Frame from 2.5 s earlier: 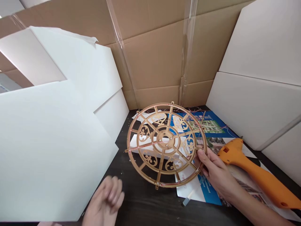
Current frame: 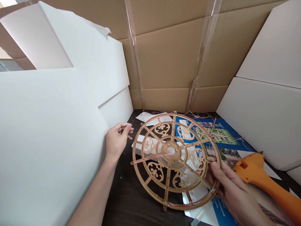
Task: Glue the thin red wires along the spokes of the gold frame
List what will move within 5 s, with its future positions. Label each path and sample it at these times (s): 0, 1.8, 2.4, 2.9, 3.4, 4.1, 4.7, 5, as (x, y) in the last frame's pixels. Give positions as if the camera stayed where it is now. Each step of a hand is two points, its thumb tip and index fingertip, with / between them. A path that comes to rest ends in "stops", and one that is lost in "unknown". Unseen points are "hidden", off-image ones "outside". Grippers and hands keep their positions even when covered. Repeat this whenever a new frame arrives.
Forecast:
round gold ornamental frame with red wires: (172, 153) (177, 146) (176, 147) (176, 148) stops
left hand: (133, 124)/(132, 127) (143, 133)/(147, 132) (139, 131)/(141, 133) (139, 133)/(144, 133) (141, 134)/(145, 134) stops

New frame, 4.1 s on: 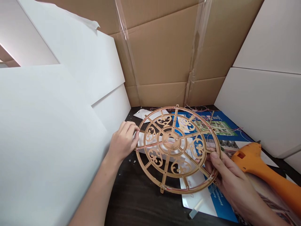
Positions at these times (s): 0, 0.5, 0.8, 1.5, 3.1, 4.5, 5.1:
round gold ornamental frame with red wires: (173, 143) (172, 143) (173, 143) (173, 145) (180, 155) (175, 163) (176, 157)
left hand: (136, 131)/(138, 131) (139, 131)/(141, 132) (138, 131)/(140, 133) (138, 132)/(142, 133) (152, 136)/(158, 141) (155, 140)/(162, 149) (154, 139)/(160, 146)

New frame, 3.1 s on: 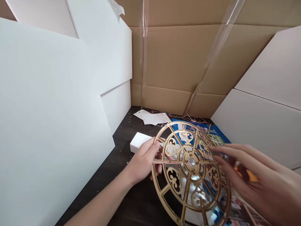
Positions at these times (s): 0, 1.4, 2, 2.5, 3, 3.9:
round gold ornamental frame with red wires: (191, 164) (187, 173) (188, 167) (187, 165) (186, 165) (186, 167)
left hand: (162, 140)/(166, 146) (165, 145)/(170, 156) (164, 144)/(169, 152) (163, 144)/(167, 155) (166, 144)/(167, 157) (166, 146)/(166, 160)

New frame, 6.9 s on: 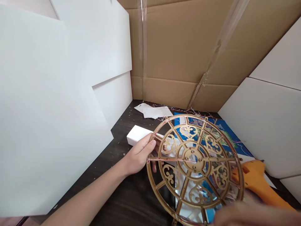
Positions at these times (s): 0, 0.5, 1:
round gold ornamental frame with red wires: (193, 161) (194, 161) (185, 161)

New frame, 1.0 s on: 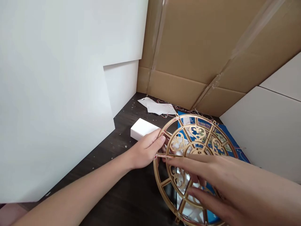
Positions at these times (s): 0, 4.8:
round gold ornamental frame with red wires: (198, 160) (190, 152)

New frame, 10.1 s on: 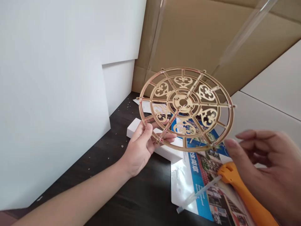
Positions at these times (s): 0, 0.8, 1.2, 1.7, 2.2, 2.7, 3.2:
round gold ornamental frame with red wires: (184, 104) (174, 111) (172, 114) (168, 112) (168, 110) (170, 110) (171, 113)
left hand: (153, 123)/(160, 121) (184, 160)/(186, 154) (185, 163)/(186, 156) (179, 160)/(181, 152) (179, 161)/(180, 154) (180, 163)/(178, 157) (181, 167)/(179, 158)

